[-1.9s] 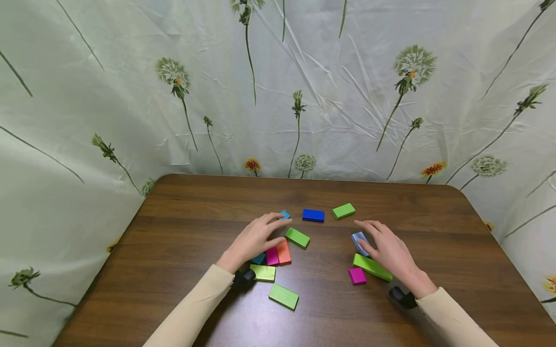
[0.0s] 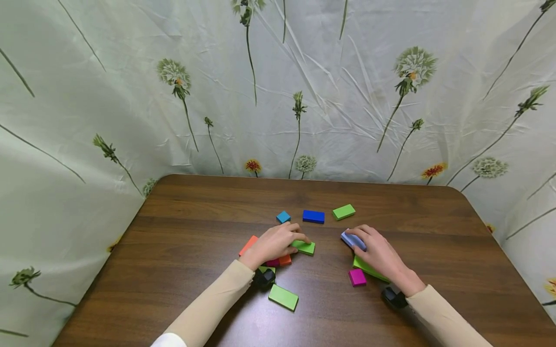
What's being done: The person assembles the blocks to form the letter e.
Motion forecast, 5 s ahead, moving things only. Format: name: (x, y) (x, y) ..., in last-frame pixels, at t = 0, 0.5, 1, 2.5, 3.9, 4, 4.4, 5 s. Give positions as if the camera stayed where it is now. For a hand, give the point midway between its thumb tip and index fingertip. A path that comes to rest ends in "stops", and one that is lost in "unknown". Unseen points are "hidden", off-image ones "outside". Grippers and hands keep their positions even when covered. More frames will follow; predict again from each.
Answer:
green rectangular block: (303, 247) (306, 250) (308, 255) (315, 259) (323, 256) stops
light blue block: (353, 241) (342, 247) (341, 257) stops
left hand: (302, 250) (305, 253) (308, 259) (314, 266) (318, 273) (320, 274) (324, 276) (324, 277)
right hand: (349, 241) (336, 247) (335, 258) (338, 264) (351, 260) (353, 261) (361, 265) (365, 267)

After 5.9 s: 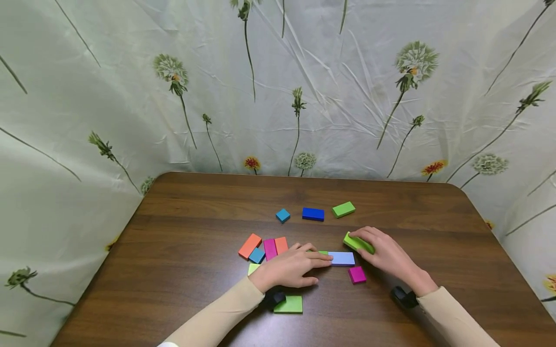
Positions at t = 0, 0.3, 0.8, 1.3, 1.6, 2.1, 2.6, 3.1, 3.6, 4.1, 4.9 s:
long lime green block: (359, 244) (353, 238) (347, 235) (341, 233) (338, 233) (340, 235) stops
right hand: (351, 244) (347, 240) (339, 235) (334, 232) (332, 232) (334, 233) (336, 231) (335, 231) (330, 222) (319, 217) (317, 221)

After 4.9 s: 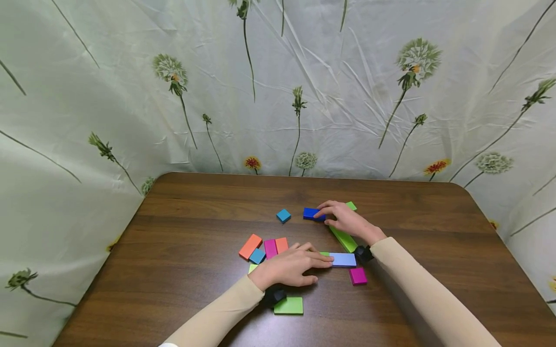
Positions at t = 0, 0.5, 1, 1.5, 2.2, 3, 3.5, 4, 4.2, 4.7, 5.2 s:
right hand: (318, 221) (322, 222) (324, 224) (324, 223) (332, 217) (331, 224) (337, 215) (344, 212) stops

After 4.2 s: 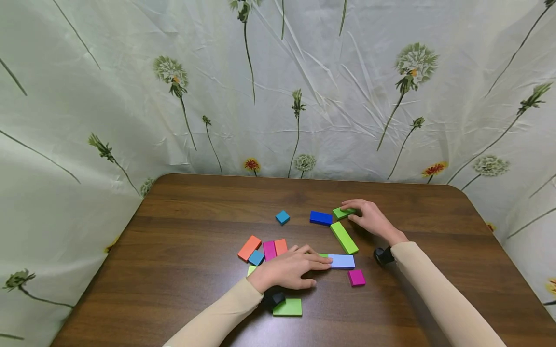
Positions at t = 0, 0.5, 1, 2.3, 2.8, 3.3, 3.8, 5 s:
green rectangular block: (344, 212) (345, 212) (344, 211) (339, 209) (333, 208) (329, 209) (324, 209) (312, 209)
left hand: (322, 276) (322, 276) (322, 276) (304, 273) (301, 272) (285, 265) (278, 265) (281, 233)
right hand: (343, 213) (345, 212) (344, 212) (339, 210) (333, 210) (328, 211) (323, 212) (312, 212)

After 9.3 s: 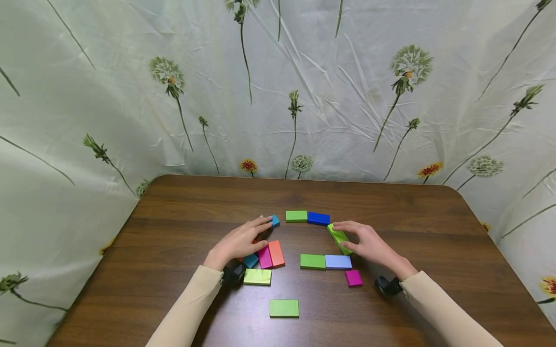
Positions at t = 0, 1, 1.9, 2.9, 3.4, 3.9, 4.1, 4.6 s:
right hand: (335, 238) (337, 251) stops

